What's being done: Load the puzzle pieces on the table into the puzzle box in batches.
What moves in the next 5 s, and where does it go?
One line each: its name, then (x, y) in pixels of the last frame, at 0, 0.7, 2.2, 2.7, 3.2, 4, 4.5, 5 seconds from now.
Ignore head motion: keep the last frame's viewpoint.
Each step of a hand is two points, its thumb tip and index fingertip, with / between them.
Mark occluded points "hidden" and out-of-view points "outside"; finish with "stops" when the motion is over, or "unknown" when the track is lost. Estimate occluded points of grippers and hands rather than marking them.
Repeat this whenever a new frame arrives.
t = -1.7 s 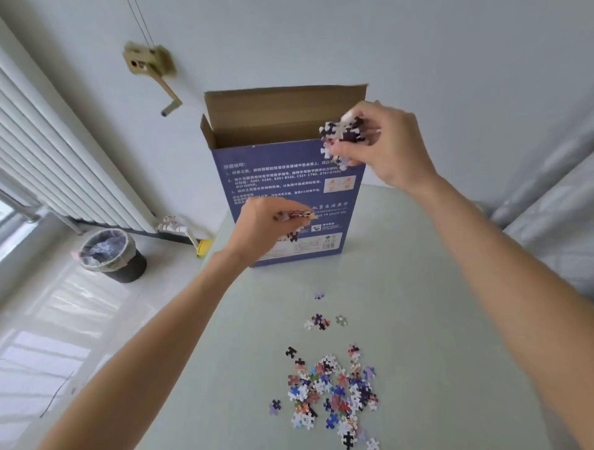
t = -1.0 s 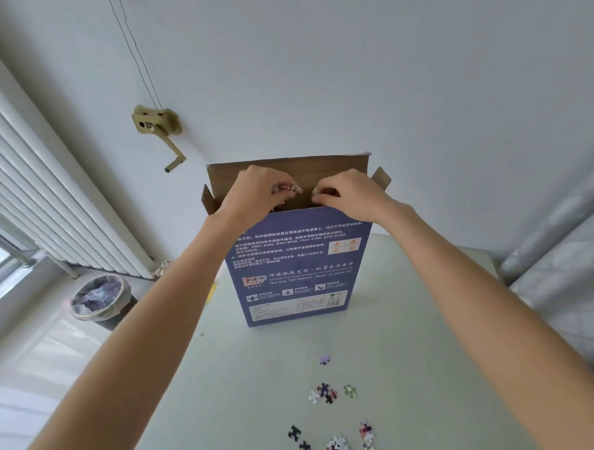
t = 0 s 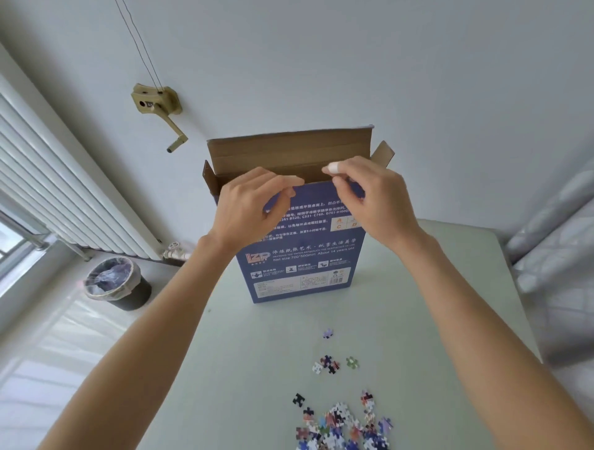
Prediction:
small stack of puzzle pieces: hidden hidden outside (325, 448) (325, 448) (290, 320) (274, 158) (267, 173)
clump of multicolored puzzle pieces: (351, 431) (351, 431) outside outside outside outside (325, 130) (284, 165)
left hand: (288, 182)/(298, 179) (296, 368)/(298, 342) outside/(317, 417) outside/(319, 426) outside/(331, 448) (297, 324)/(301, 313) (280, 161)/(282, 155) (269, 178)/(270, 169)
right hand: (339, 173)/(329, 168) (327, 350)/(330, 324) outside/(337, 398) outside/(335, 419) outside/(344, 442) (351, 363)/(378, 381) (313, 132)/(318, 132) (294, 178)/(285, 163)

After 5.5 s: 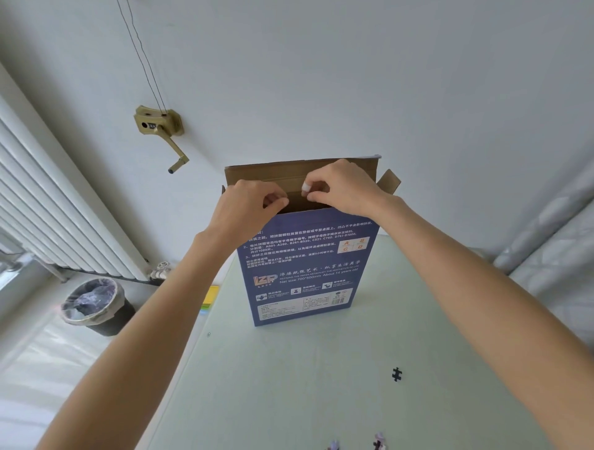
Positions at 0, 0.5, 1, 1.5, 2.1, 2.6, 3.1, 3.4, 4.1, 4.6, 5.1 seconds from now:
left hand: (285, 195)/(286, 197) (316, 303)/(323, 294) outside/(298, 440) outside/(328, 441) outside outside outside outside outside outside outside
right hand: (307, 193)/(304, 193) (370, 318)/(363, 313) (381, 409)/(387, 378) outside outside/(389, 428) outside outside outside outside outside outside/(352, 449)

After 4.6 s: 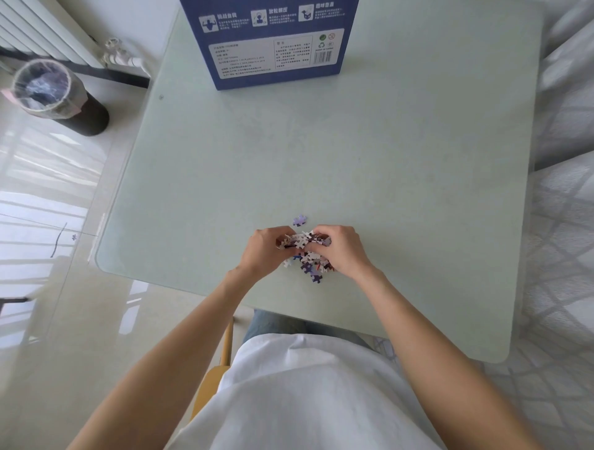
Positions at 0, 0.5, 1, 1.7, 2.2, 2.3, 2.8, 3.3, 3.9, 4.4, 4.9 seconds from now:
handful of white and pink puzzle pieces: (292, 241) (283, 203) outside outside outside outside hidden hidden hidden hidden hidden
handful of white and purple puzzle pieces: (316, 240) (312, 176) hidden outside hidden hidden hidden hidden hidden hidden hidden
left hand: (300, 249)/(295, 241) (294, 209)/(289, 206) outside outside outside outside outside (271, 222)/(276, 195) (289, 267)/(287, 244) (287, 261)/(296, 236) (302, 271)/(299, 253)
right hand: (306, 245)/(310, 243) (309, 197)/(310, 191) outside outside outside outside outside (342, 244)/(340, 222) (337, 270)/(339, 251) (317, 264)/(323, 236) (309, 273)/(312, 251)

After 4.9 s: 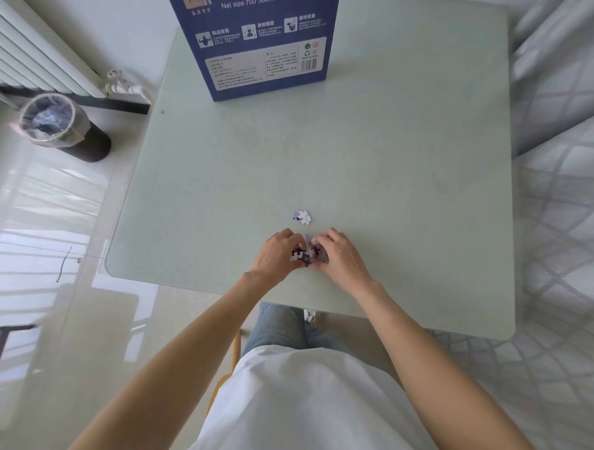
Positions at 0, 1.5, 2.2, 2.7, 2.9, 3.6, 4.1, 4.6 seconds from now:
small bunch of purple, white and green puzzle pieces: (309, 252) (278, 246) (276, 250) (274, 253) (273, 255) (269, 259) (265, 259) (262, 261)
left hand: (305, 263)/(301, 247) (274, 234)/(288, 232) (279, 245)/(290, 247) (270, 232)/(289, 236) (268, 235)/(287, 237) (266, 240)/(283, 241) (271, 241)/(279, 239) (265, 243)/(276, 241)
right hand: (312, 265)/(313, 243) (283, 240)/(283, 230) (311, 243)/(309, 232) (274, 252)/(282, 246) (305, 244)/(308, 234) (305, 260)/(306, 251) (309, 274)/(316, 251) (306, 266)/(307, 252)

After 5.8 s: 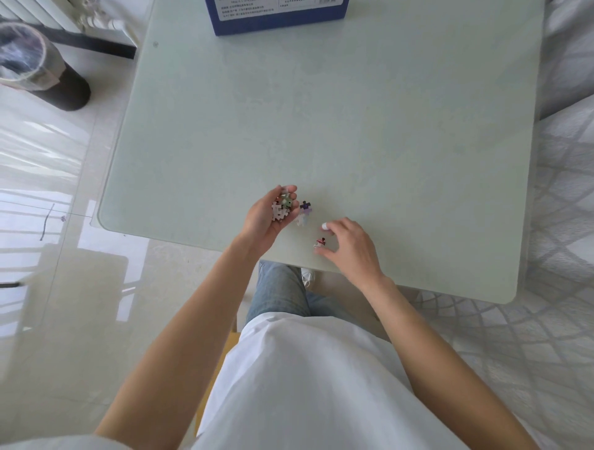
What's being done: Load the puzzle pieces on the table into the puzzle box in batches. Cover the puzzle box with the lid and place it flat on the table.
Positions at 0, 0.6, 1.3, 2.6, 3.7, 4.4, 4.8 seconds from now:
small bunch of purple, white and green puzzle pieces: (282, 206) (276, 221) (276, 238) (259, 243) (280, 13) hidden hidden
left hand: (283, 187)/(297, 190) (278, 204)/(291, 205) (276, 221)/(291, 223) (257, 227)/(272, 229) outside outside outside
right hand: (318, 247)/(325, 229) (317, 269)/(327, 253) (311, 251)/(315, 254) (309, 262)/(301, 265) outside outside outside

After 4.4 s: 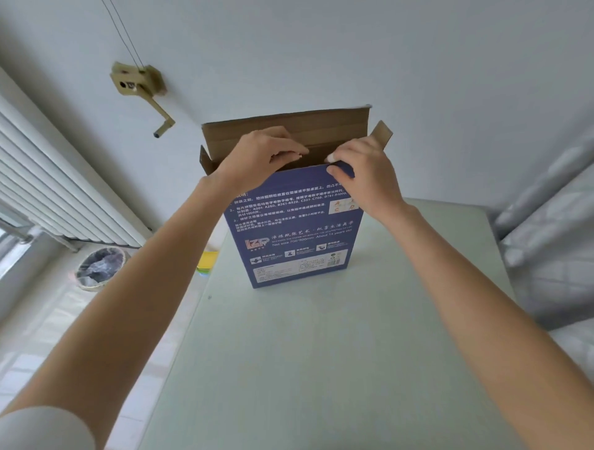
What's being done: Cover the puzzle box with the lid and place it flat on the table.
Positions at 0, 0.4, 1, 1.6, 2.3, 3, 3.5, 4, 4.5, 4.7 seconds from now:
blue cardboard puzzle box: (296, 215) (296, 215) (296, 215) (336, 216) (437, 237) (445, 240) stops
left hand: (296, 154)/(305, 150) (293, 162)/(295, 153) (231, 172)/(225, 154) (289, 164)/(270, 140) (398, 186)/(398, 174) (401, 174)/(407, 142) (407, 161)/(411, 155) (401, 169)/(407, 163) (408, 185)/(426, 170) (407, 185)/(425, 176)
right hand: (331, 165)/(331, 161) (331, 166)/(332, 160) (381, 145)/(393, 128) (414, 182)/(434, 158) (552, 198)/(535, 203) (574, 180)/(584, 163) (568, 185)/(570, 179) (563, 190)/(564, 187) (551, 201)/(557, 197) (518, 193)/(511, 186)

